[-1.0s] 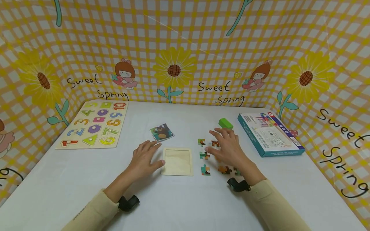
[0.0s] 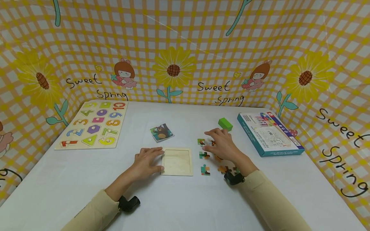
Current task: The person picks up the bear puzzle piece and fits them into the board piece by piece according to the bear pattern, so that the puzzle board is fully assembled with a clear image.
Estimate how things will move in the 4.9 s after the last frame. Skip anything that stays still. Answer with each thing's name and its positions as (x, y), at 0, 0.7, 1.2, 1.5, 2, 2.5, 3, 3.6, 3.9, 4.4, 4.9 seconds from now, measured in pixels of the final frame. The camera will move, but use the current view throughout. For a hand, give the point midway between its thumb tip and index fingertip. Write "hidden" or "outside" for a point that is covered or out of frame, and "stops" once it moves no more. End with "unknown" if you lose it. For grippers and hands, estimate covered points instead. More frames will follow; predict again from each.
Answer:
light green puzzle piece: (201, 142) (201, 142) (201, 142) (201, 142) (201, 142) (201, 141) (200, 141) (196, 139) (190, 143) (180, 149) (174, 152)
right hand: (213, 139) (214, 138) (214, 139) (214, 140) (213, 141) (213, 142) (213, 141) (208, 140) (203, 142) (194, 148) (187, 151)

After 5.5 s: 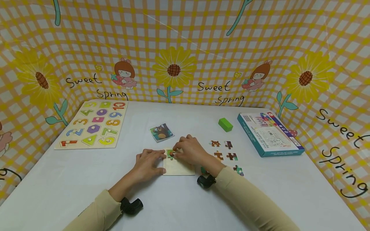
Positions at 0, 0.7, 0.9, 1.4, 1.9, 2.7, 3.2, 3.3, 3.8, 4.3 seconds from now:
right hand: (184, 153) (184, 153) (184, 153) (183, 153) (188, 149) (214, 143) (223, 142) (224, 142) stops

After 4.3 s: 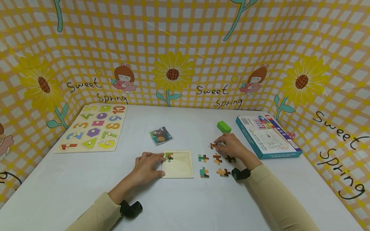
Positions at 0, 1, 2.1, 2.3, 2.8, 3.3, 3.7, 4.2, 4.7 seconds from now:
brown bear-face puzzle piece: (213, 146) (212, 145) (194, 148) (191, 150) (183, 152) (178, 154) stops
right hand: (224, 146) (223, 145) (205, 148) (202, 150) (195, 152) (190, 154) stops

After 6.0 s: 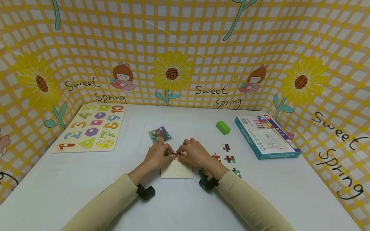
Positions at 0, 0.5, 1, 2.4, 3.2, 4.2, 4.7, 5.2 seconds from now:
dark purple puzzle piece: (226, 147) (226, 147) (226, 147) (226, 147) (226, 147) (225, 146) (218, 147) (207, 149)
right hand: (188, 156) (188, 156) (190, 154) (232, 144) (237, 146) (236, 146) (229, 146) (219, 149)

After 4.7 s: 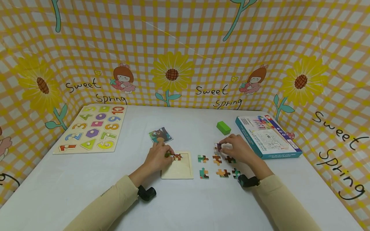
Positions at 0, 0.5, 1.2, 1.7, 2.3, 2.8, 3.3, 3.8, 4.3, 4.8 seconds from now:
dark purple puzzle piece: (218, 147) (207, 150) (193, 155) (187, 155) stops
left hand: (184, 155) (183, 155) (183, 156) (183, 155) (183, 156) (186, 155) (192, 156) (191, 156) (191, 156) (186, 156)
right hand: (230, 147) (219, 149) (205, 154) (199, 155) (196, 156) stops

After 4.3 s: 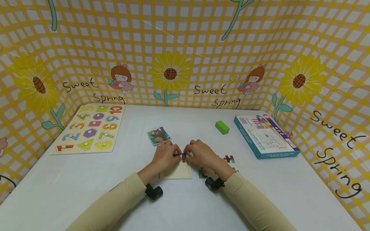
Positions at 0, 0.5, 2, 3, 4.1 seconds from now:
left hand: (190, 155) (185, 156) (173, 162) stops
right hand: (195, 156) (195, 156) (198, 155) (212, 157) (212, 158)

